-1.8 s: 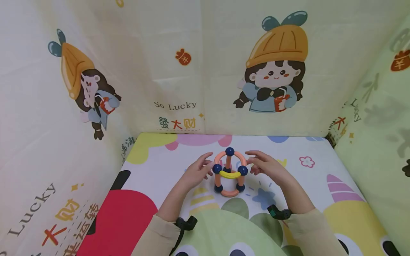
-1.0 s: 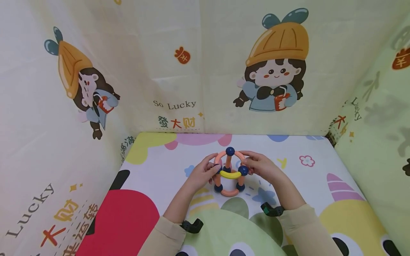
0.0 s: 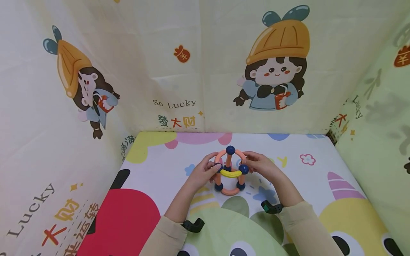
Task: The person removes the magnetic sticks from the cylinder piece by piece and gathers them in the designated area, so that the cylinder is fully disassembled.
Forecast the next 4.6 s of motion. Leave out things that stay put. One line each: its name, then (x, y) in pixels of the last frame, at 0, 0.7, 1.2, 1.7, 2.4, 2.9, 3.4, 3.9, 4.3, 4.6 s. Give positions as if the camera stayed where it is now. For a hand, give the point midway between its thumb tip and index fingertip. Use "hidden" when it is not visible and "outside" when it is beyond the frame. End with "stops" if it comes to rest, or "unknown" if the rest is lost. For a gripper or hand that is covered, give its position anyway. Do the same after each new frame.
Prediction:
curved pink magnetic stick: (242, 156) (242, 156) (241, 155) (241, 155) (246, 159) (247, 162) (247, 161) (245, 162) (247, 162) (254, 161)
dark blue magnetic ball: (231, 150) (231, 150) (230, 150) (231, 150) (236, 150) stops
curved yellow magnetic stick: (231, 174) (231, 174) (230, 174) (230, 174) (226, 171) stops
left hand: (220, 160) (218, 162) (221, 187) (221, 188) (218, 182) (217, 178) (216, 152) (220, 155) stops
right hand: (241, 159) (246, 160) (239, 172) (237, 173) (241, 178) (242, 180) (248, 156) (241, 158) (243, 157) (253, 154)

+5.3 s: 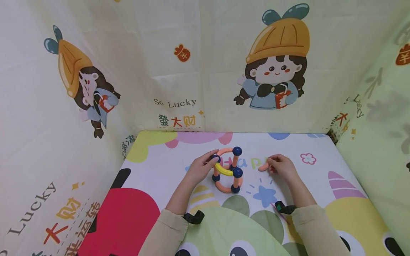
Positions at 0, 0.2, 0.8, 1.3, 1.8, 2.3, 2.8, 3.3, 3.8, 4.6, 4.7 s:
left hand: (219, 155) (219, 155) (218, 154) (215, 167) (218, 178) (217, 173) (213, 151) (226, 149) (226, 151) (225, 150) (224, 148)
right hand: (269, 160) (269, 162) (256, 159) (237, 161) (236, 161) (239, 166) (240, 166) (238, 156) stops

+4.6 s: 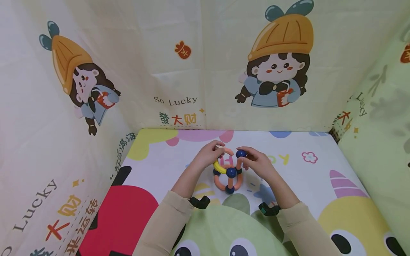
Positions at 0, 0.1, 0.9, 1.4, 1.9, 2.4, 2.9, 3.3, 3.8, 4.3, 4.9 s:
dark blue magnetic ball: (241, 154) (241, 154) (246, 148) (261, 152) (263, 157) stops
straight pink magnetic stick: (239, 164) (239, 164) (239, 164) (239, 164) (239, 164) (239, 164) (239, 164) (239, 164) (239, 163) (241, 158) (249, 161)
left hand: (226, 148) (225, 147) (215, 157) (219, 165) (219, 166) stops
right hand: (238, 154) (238, 154) (245, 147) (259, 150) (261, 157) (261, 157) (251, 151) (240, 159) (239, 165) (240, 162) (249, 164)

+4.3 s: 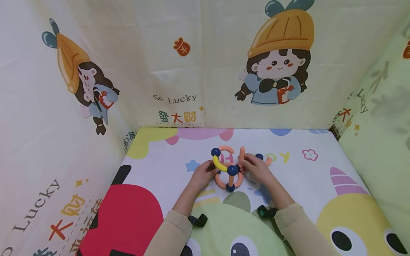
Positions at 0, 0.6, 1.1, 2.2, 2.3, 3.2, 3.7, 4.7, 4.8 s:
straight pink magnetic stick: (242, 156) (249, 159) (257, 158) hidden hidden hidden hidden (260, 161) (260, 161)
curved pink magnetic stick: (227, 148) (227, 148) (227, 148) (227, 148) (227, 148) (227, 147) (238, 151) (258, 150) (259, 150)
left hand: (219, 166) (219, 166) (219, 166) (210, 150) (211, 147) (218, 150) (217, 149) (214, 163) (214, 164)
right hand: (241, 160) (249, 162) (258, 161) (239, 150) (235, 149) (226, 148) (238, 152) (260, 152) (261, 152)

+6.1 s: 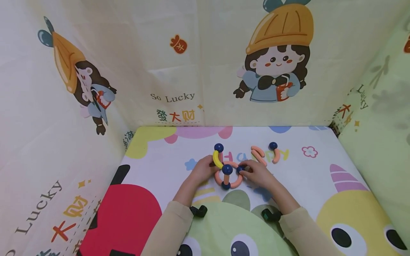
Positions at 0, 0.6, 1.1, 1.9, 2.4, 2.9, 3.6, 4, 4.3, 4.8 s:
dark blue magnetic ball: (227, 169) (224, 168) (224, 168) (225, 168) (224, 168) (225, 168) (225, 168) (224, 168) (224, 167) (204, 151)
left hand: (220, 166) (221, 164) (214, 147) (220, 151) (221, 153) (217, 153) (224, 167) (226, 170) (226, 168) (206, 152)
right hand: (239, 170) (241, 175) (233, 169) (222, 171) (222, 170) (234, 167) (239, 174) stops

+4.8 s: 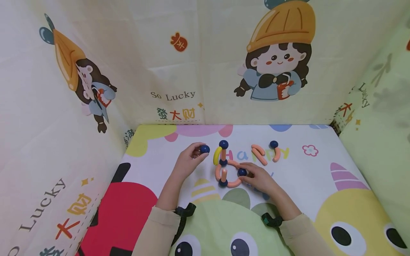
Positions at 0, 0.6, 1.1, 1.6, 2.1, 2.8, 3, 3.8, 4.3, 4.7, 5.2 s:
straight pink magnetic stick: (224, 175) (224, 175) (224, 175) (224, 175) (224, 175) (224, 174) (224, 174) (222, 174) (205, 166) (200, 159) (199, 157)
left hand: (206, 150) (200, 151) (199, 152) (200, 152) (214, 171) (226, 179) (226, 179) (222, 179) (202, 169) (197, 161) (195, 158)

